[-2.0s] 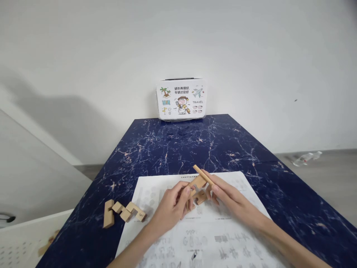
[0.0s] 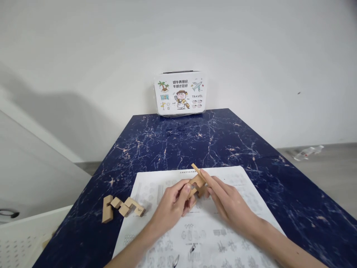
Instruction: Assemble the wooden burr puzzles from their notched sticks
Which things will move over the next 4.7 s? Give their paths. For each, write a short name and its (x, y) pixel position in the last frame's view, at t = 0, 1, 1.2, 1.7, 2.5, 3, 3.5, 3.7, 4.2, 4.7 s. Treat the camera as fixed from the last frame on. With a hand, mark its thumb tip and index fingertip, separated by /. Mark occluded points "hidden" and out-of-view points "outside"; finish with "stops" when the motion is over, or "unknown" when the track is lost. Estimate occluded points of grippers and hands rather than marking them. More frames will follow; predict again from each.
flat notched wooden slat: (195, 183) (198, 185) (199, 185) (198, 188) (200, 187) (201, 186) (182, 175) (180, 174) (180, 175) (185, 188)
flat slotted wooden slat: (200, 175) (201, 176) (200, 176) (205, 185) (203, 191) (203, 190) (182, 172) (180, 170) (181, 172) (187, 181)
flat wooden slat with side notch: (201, 192) (201, 192) (201, 192) (201, 192) (201, 192) (201, 192) (201, 192) (201, 192) (199, 185) (193, 198)
left hand: (192, 184)/(200, 192) (197, 190)/(204, 199) (197, 190)/(202, 201) (197, 191)/(197, 208) (198, 191)/(199, 207) (198, 190)/(199, 206) (179, 175)/(186, 182) (178, 174)/(184, 182) (178, 173)/(183, 182) (188, 180)/(182, 193)
right hand: (212, 191)/(200, 169) (205, 191)/(199, 170) (205, 193)/(198, 171) (205, 194)/(194, 173) (205, 196)/(193, 179) (205, 196)/(192, 179) (206, 190)/(201, 177) (197, 213)/(194, 177) (203, 196)/(205, 169) (201, 209)/(202, 184)

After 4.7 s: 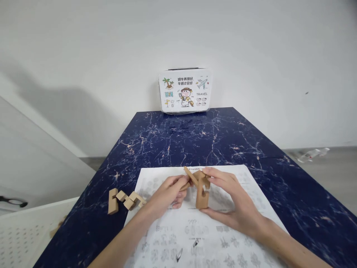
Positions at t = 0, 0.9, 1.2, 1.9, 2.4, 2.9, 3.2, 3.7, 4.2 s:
flat notched wooden slat: (190, 183) (185, 193) (188, 197) (190, 201) (191, 196) (234, 161) (234, 163) (244, 170) (244, 170)
flat slotted wooden slat: (192, 176) (192, 186) (194, 190) (196, 194) (197, 189) (234, 161) (233, 162) (243, 169) (243, 169)
flat wooden slat with side notch: (202, 191) (200, 201) (201, 200) (201, 204) (200, 200) (232, 161) (232, 166) (244, 168) (244, 168)
notched wooden block: (113, 201) (113, 201) (113, 201) (113, 201) (113, 201) (113, 201) (113, 201) (112, 204) (127, 200)
notched wooden block: (125, 199) (125, 199) (125, 199) (125, 199) (125, 199) (125, 199) (125, 199) (123, 204) (133, 197)
left hand: (192, 176)/(187, 189) (198, 185)/(178, 194) (194, 186)/(183, 200) (193, 180)/(191, 207) (187, 173)/(188, 205) (190, 178)/(187, 203) (197, 188)/(192, 209) (134, 205)/(120, 183) (144, 199)/(135, 182)
right hand: (206, 204)/(208, 179) (205, 212)/(201, 193) (205, 210)/(200, 187) (207, 212)/(199, 189) (203, 209)/(199, 185) (225, 167)/(238, 149) (226, 169)/(233, 157) (203, 210)/(197, 208) (219, 173)/(217, 176)

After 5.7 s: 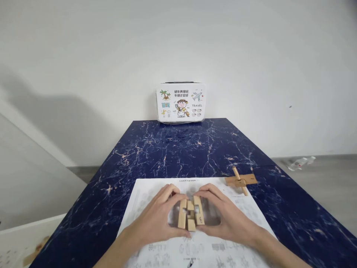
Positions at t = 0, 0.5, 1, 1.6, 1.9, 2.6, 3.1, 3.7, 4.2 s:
notched wooden block: (182, 214) (185, 202) (178, 193) (174, 196) (174, 195) (177, 187) (186, 198) (201, 209) (202, 213)
notched wooden block marked 3: (199, 211) (201, 202) (200, 200) (201, 194) (201, 192) (204, 190) (196, 207) (194, 210) (193, 210)
left hand: (192, 242)/(190, 203) (194, 222)/(188, 189) (183, 201)/(181, 183) (178, 213)/(179, 184) (175, 205)/(180, 184) (174, 188)/(174, 193) (182, 195)/(190, 193) (189, 203)/(191, 194) (189, 206)/(190, 195)
right hand: (201, 226)/(194, 198) (205, 219)/(201, 189) (204, 217)/(200, 187) (204, 209)/(200, 181) (203, 208)/(201, 180) (206, 205)/(205, 179) (205, 221)/(197, 191) (198, 220)/(192, 193) (193, 225)/(192, 192)

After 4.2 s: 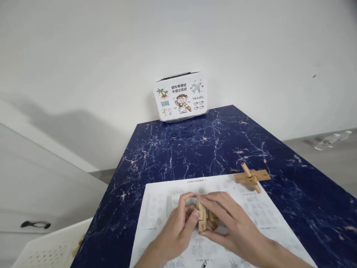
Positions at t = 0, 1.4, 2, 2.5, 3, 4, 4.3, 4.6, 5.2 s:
notched wooden block: (210, 217) (206, 199) (209, 206) (207, 212) (206, 215) (204, 220) (206, 226) (205, 216) (227, 176)
notched wooden block: (210, 226) (200, 205) (202, 217) (202, 222) (201, 223) (200, 226) (202, 229) (202, 221) (226, 175)
notched wooden block marked 3: (201, 214) (186, 201) (193, 204) (196, 208) (196, 210) (197, 213) (197, 225) (198, 215) (227, 176)
left hand: (196, 212)/(198, 198) (195, 208)/(190, 187) (196, 210)/(197, 195) (198, 215)/(198, 197) (210, 237)/(201, 200) (213, 249)/(204, 201) (214, 253)/(208, 206) (210, 241)/(202, 196) (192, 203)/(191, 195)
right hand: (203, 229)/(198, 199) (214, 208)/(211, 205) (209, 206)/(209, 208) (210, 214)/(208, 212) (210, 220)/(209, 219) (211, 216)/(207, 217) (209, 214)/(216, 231) (210, 209)/(217, 228) (228, 179)/(225, 185)

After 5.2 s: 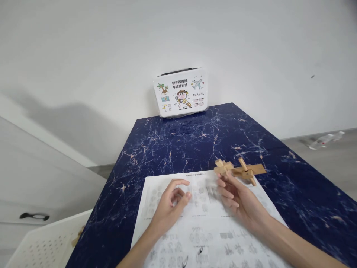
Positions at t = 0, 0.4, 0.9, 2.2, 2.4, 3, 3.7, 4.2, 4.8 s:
left hand: (190, 193)/(189, 187) (191, 195)/(193, 197) stops
right hand: (225, 171)/(222, 178) (214, 179)/(222, 194) stops

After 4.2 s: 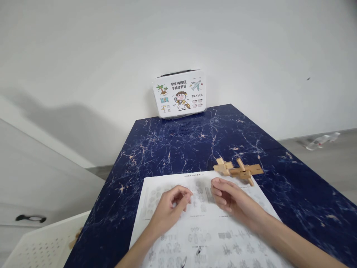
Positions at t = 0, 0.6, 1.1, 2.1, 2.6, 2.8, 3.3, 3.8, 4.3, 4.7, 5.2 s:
flat notched wooden slat: (245, 173) (245, 173) (245, 173) (245, 173) (245, 173) (245, 173) (246, 173) (246, 172) (215, 213) (203, 211) (195, 197)
flat slotted wooden slat: (245, 172) (245, 172) (245, 172) (245, 172) (245, 172) (245, 172) (245, 167) (250, 177) (211, 211) (202, 210) (194, 198)
flat wooden slat with side notch: (247, 170) (247, 170) (247, 170) (247, 170) (247, 170) (247, 170) (249, 170) (243, 173) (207, 222) (198, 221) (193, 209)
left hand: (190, 194)/(192, 199) (190, 194)/(192, 199) (191, 194)/(192, 200) (191, 194)/(192, 199) (190, 194)/(192, 200) (190, 194)/(192, 199) (190, 194)/(192, 199) (191, 194)/(192, 199) (200, 249)/(205, 192) (204, 260)/(201, 191) (200, 235)/(192, 184)
right hand: (212, 181)/(220, 192) (213, 181)/(220, 192) (213, 181)/(220, 191) (212, 180)/(220, 192) (239, 163)/(233, 178) (242, 164)/(239, 181) (240, 167)/(241, 179) (222, 182)/(230, 200) (213, 239)/(220, 242) (203, 228)/(210, 240) (205, 209)/(214, 220)

